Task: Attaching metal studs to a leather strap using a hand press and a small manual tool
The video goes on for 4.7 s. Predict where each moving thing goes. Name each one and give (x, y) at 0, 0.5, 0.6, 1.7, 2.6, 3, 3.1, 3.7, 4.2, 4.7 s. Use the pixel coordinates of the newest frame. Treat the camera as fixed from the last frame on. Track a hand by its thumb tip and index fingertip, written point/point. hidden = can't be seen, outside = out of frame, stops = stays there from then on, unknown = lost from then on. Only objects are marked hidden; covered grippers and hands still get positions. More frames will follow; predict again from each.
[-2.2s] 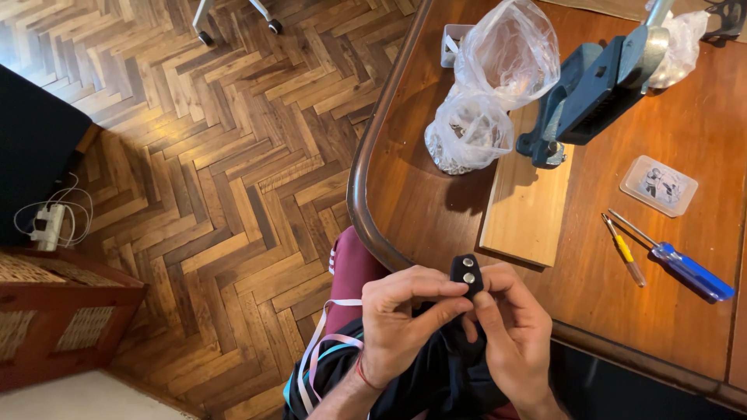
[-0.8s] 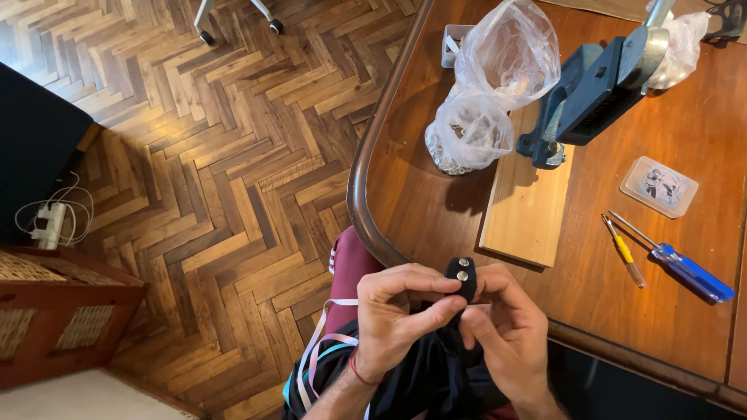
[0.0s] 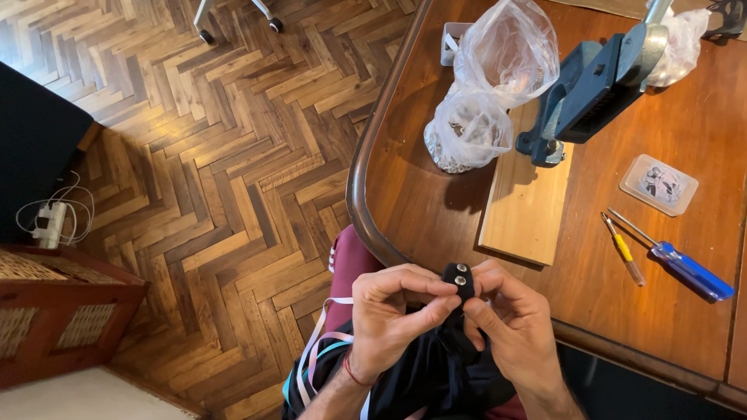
black strap with metal studs: (459, 282) (460, 277) (459, 277) (460, 283) (460, 284) (464, 276) (464, 275) (472, 279) (486, 343) (491, 385)
left hand: (457, 301)/(451, 291) (464, 307)/(455, 287) (462, 304)/(453, 287) (460, 304)/(454, 294) (462, 303)/(455, 298) (465, 312)/(457, 280) (465, 308)/(456, 281) (466, 310)/(461, 285) (467, 341)/(458, 335) (468, 393)/(486, 403)
right hand: (469, 299)/(464, 301) (472, 290)/(460, 291) (473, 291)/(463, 295) (473, 302)/(463, 302) (474, 305)/(463, 305) (476, 295)/(475, 301) (476, 297)/(475, 299) (478, 298)/(486, 299) (486, 347)/(494, 337) (513, 407)/(510, 393)

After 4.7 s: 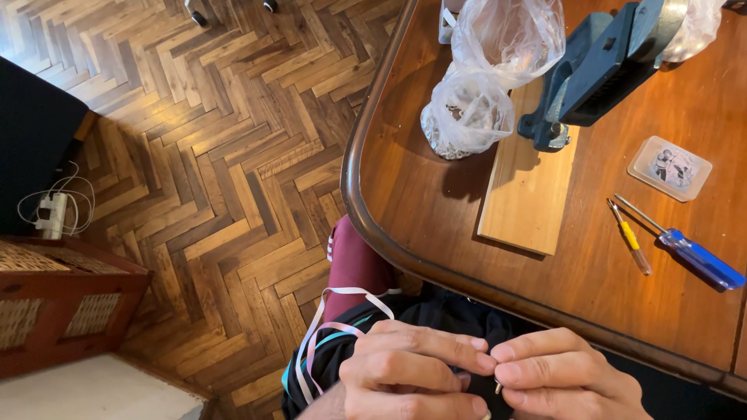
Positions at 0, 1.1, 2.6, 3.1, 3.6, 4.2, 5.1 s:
black strap with metal studs: (487, 387) (489, 384) (483, 375) (483, 378) (468, 377) (476, 395) (477, 399)
left hand: (460, 400)/(480, 408) (441, 391)/(475, 393) (469, 398)/(463, 393) (471, 404)/(453, 404) (476, 400)/(459, 405) (464, 389)/(479, 390) (465, 398)/(468, 393)
right hand: (510, 408)/(506, 393) (527, 388)/(543, 372) outside/(554, 419) (511, 408)/outside (505, 402)/(496, 410) (487, 373)/(484, 382) (491, 411)/(478, 378)

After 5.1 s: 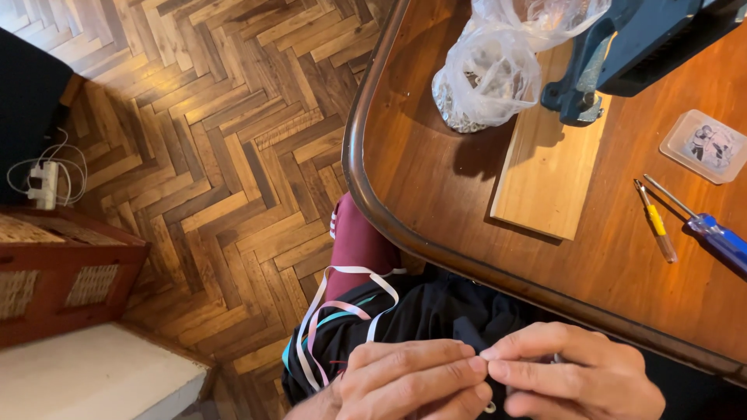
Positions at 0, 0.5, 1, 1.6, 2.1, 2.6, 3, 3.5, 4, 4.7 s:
black strap with metal studs: (493, 391) (501, 391) (496, 398) (481, 382) (474, 357) (471, 323) stops
left hand: (480, 390)/(485, 387) (476, 395)/(492, 394) (462, 409)/(484, 397) (473, 349)/(480, 351) (479, 347)/(472, 334) (484, 350)/(459, 338) (469, 344)/(460, 329) (468, 337)/(457, 331) (474, 340)/(457, 332) (468, 345)/(453, 341)
right hand: (506, 401)/(494, 368) (505, 390)/(511, 390) (504, 390)/(506, 391) (491, 352)/(485, 339) (473, 363)/(480, 337) (480, 328)/(481, 329) (483, 321)/(473, 332) (476, 322)/(464, 332) (477, 320)/(465, 326) (474, 344)/(480, 348)

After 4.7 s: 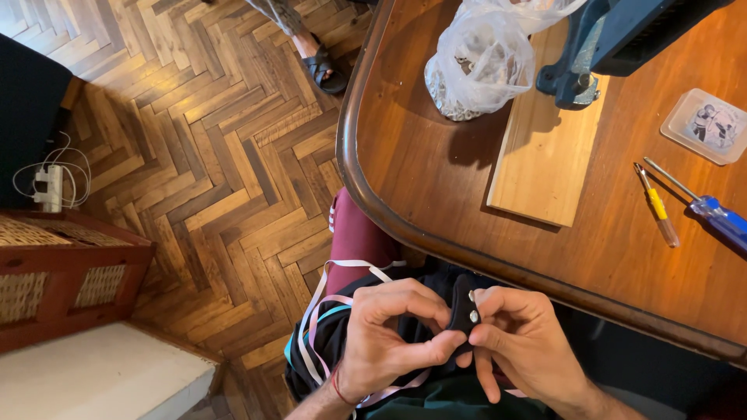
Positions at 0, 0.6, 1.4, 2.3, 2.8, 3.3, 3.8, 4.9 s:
black strap with metal studs: (463, 313) (459, 314) (468, 303) (470, 289) (476, 311) (469, 312) (448, 290) (443, 330)
small yellow seam ripper: (657, 205) (657, 205) (657, 205) (657, 205) (657, 205) (657, 205) (657, 205) (516, 378)
left hand: (465, 333)/(450, 329) (466, 333)/(447, 332) (459, 310)/(446, 315) (468, 306)/(457, 302) (483, 334)/(460, 326) (491, 330)/(462, 336) (473, 295)/(433, 312) (460, 345)/(428, 344)
right hand: (472, 333)/(479, 336) (472, 322)/(458, 322) (476, 306)/(467, 310) (481, 303)/(479, 304) (488, 317)/(486, 319) (486, 315)/(451, 304) (581, 242)/(598, 244) (525, 365)/(487, 355)

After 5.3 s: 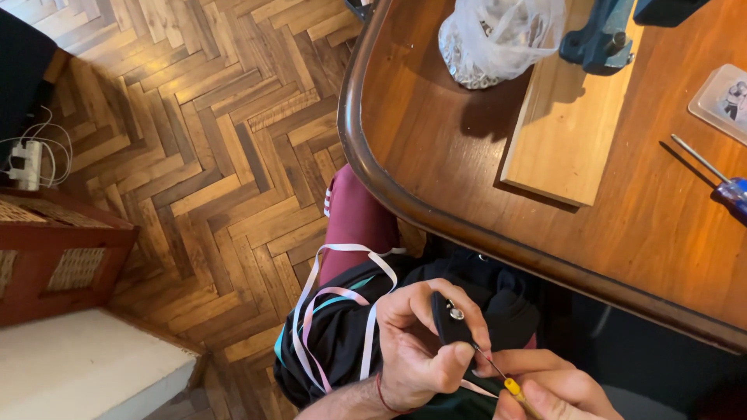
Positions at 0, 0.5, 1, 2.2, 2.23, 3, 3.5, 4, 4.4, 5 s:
small yellow seam ripper: (515, 390) (505, 383) (507, 370) (514, 401) (514, 401) (511, 401) (504, 393) (498, 386) (501, 379) (573, 371)
left hand: (473, 340)/(436, 338) (475, 334)/(431, 337) (482, 333)/(442, 340) (478, 360)/(443, 356) (478, 360)/(444, 356) (484, 363)/(444, 353) (490, 354)/(439, 349) (497, 357)/(436, 349) (503, 355)/(444, 349) (484, 355)/(458, 352)
right hand: (513, 403)/(517, 395) (508, 397)/(508, 390) (511, 371)/(499, 366) (530, 406)/(518, 401) (530, 407)/(519, 401) (529, 405)/(513, 404) (505, 407)/(502, 398) (490, 394)/(506, 394) (498, 390)/(510, 375) (582, 397)/(568, 362)

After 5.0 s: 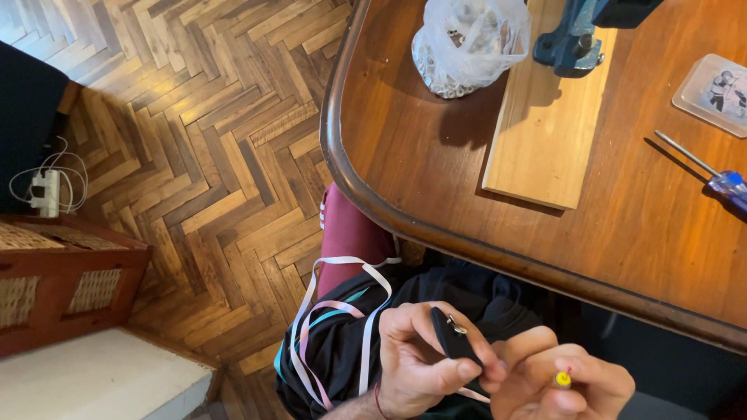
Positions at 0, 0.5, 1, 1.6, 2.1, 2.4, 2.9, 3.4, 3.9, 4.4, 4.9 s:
black strap with metal studs: (454, 341) (453, 338) (456, 335) (435, 301) (492, 224) (542, 233) (559, 214) (566, 218) (561, 206) (499, 201) (445, 242)
small yellow seam ripper: (563, 380) (539, 396) (517, 410) outside outside outside stops
left hand: (472, 366)/(449, 363) (468, 364)/(444, 357) (463, 351)/(458, 337) (443, 317)/(424, 314) (495, 240)/(473, 234) (542, 238)/(508, 197) (543, 244)/(547, 216) (556, 245)/(546, 191) (549, 229)/(532, 198) (504, 220)/(506, 204) (451, 265)/(447, 254)
right hand: (574, 407)/(562, 370) (465, 378)/(476, 379) (471, 372)/(483, 345) outside outside (583, 255)/(546, 223) (554, 232)/(557, 221) (588, 205)/(573, 201) (587, 186)/(575, 184) (559, 131)/(558, 85) outside

